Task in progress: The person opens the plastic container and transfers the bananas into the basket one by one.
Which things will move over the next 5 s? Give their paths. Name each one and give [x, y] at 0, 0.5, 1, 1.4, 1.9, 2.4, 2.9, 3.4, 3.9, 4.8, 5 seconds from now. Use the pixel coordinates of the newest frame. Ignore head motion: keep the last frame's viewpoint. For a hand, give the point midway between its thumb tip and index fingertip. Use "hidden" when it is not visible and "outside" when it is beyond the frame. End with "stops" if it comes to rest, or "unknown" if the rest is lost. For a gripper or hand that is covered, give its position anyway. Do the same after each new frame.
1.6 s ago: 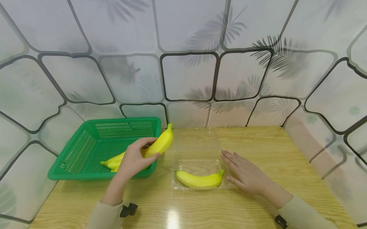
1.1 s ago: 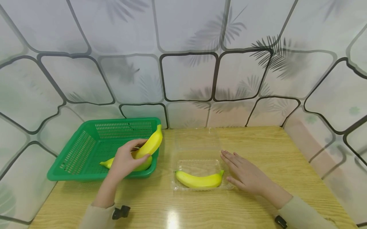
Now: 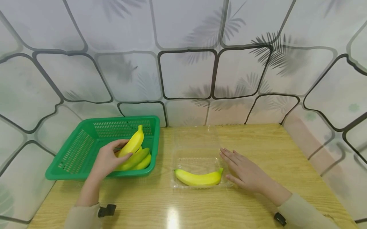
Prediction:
yellow banana: [131, 144] [126, 146] [125, 152] [119, 147] stops
left hand: [131, 147] [127, 147] [125, 148] [125, 147] [129, 146] [135, 145] [144, 144] [153, 145] [165, 147] [181, 155] [183, 156]

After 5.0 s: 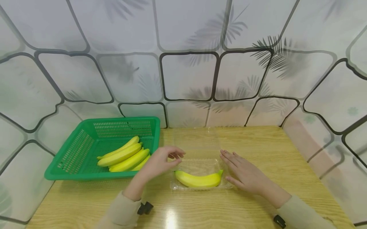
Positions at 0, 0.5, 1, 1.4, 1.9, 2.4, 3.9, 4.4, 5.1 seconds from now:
left hand: [183, 158] [191, 163] [196, 167] [199, 169] [202, 171] [204, 178] stops

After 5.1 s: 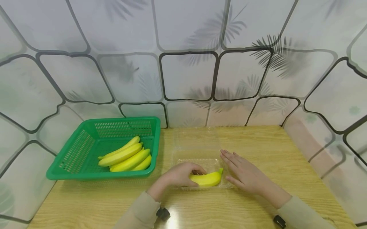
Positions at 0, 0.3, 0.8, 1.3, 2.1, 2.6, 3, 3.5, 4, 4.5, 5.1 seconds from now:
yellow banana: [199, 180] [200, 178] [200, 175] [201, 173] [201, 170] [201, 168] [200, 163] [196, 158] [188, 153] [178, 148] [164, 146]
left hand: [202, 179] [203, 178] [203, 176] [203, 173] [202, 170] [201, 167] [200, 163] [194, 159] [186, 154] [176, 150] [164, 147]

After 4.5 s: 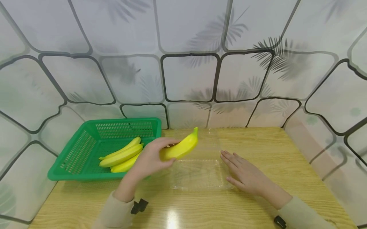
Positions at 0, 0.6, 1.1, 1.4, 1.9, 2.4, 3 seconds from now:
yellow banana: [179, 149] [166, 147] [155, 148] [146, 148] [135, 150] [131, 152] [131, 152]
left hand: [177, 151] [165, 148] [154, 149] [145, 149] [134, 151] [130, 154] [129, 153]

